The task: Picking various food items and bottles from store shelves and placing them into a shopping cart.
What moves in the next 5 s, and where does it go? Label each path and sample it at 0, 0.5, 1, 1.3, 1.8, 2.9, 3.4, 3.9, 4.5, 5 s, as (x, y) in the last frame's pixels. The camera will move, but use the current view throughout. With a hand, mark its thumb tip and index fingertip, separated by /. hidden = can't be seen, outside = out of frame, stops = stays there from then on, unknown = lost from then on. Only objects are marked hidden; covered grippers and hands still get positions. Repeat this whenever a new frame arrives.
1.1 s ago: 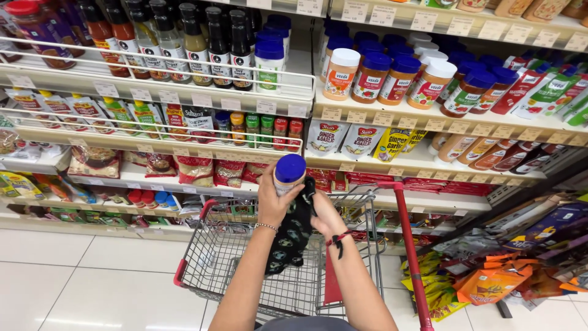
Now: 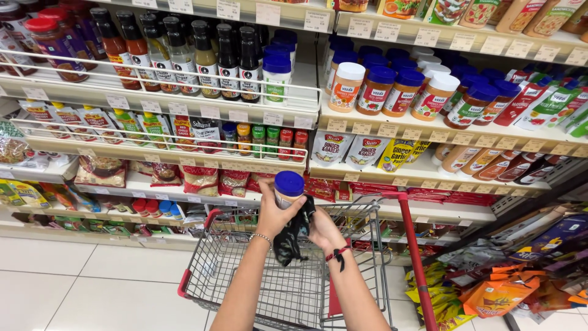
orange sauce jar with blue lid: (288, 190) (263, 188) (274, 148) (287, 68) (283, 53) hidden (248, 73) stops
white and green jar with blue lid: (277, 78) (277, 78) (277, 78) (277, 78) (277, 78) (277, 78) (272, 61) (278, 142) (264, 251) (249, 272)
black patterned cloth: (293, 234) (282, 234) (281, 261) (281, 261) (281, 261) (281, 261) (281, 261) (281, 261) (281, 261) (284, 250)
left hand: (303, 197)/(276, 181) (249, 187)/(264, 186) (268, 145)/(278, 146) (273, 94)/(273, 81) (272, 106)/(268, 72) (274, 110)/(268, 79) (279, 113)/(270, 82) (276, 167)/(275, 142) (271, 266)/(268, 259) (254, 279)/(248, 265)
right hand: (306, 202)/(296, 205) (288, 208)/(283, 208) (276, 161)/(296, 143) (304, 92)/(340, 75) (298, 66)/(313, 51) (283, 64)/(292, 47) (271, 63)/(277, 35) (276, 124)/(278, 111) (261, 247)/(265, 233) (270, 266)/(273, 261)

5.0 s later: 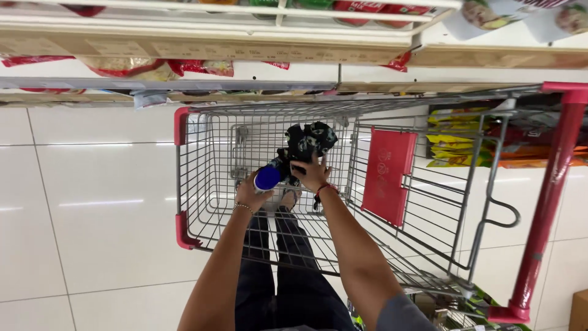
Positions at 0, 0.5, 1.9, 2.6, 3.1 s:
white and green jar with blue lid: (264, 180) (275, 177) (308, 195) (306, 219) (286, 185)
black patterned cloth: (305, 147) (274, 161) (288, 217) (300, 208) (300, 204)
left hand: (274, 194)/(261, 173) (288, 189)/(272, 169) (313, 223)/(291, 137) (350, 253)/(262, 173) (327, 214)/(234, 135)
right hand: (291, 172)/(292, 162) (279, 178)/(274, 165) (322, 152)/(282, 151) (341, 136)/(310, 134) (340, 147)/(314, 141)

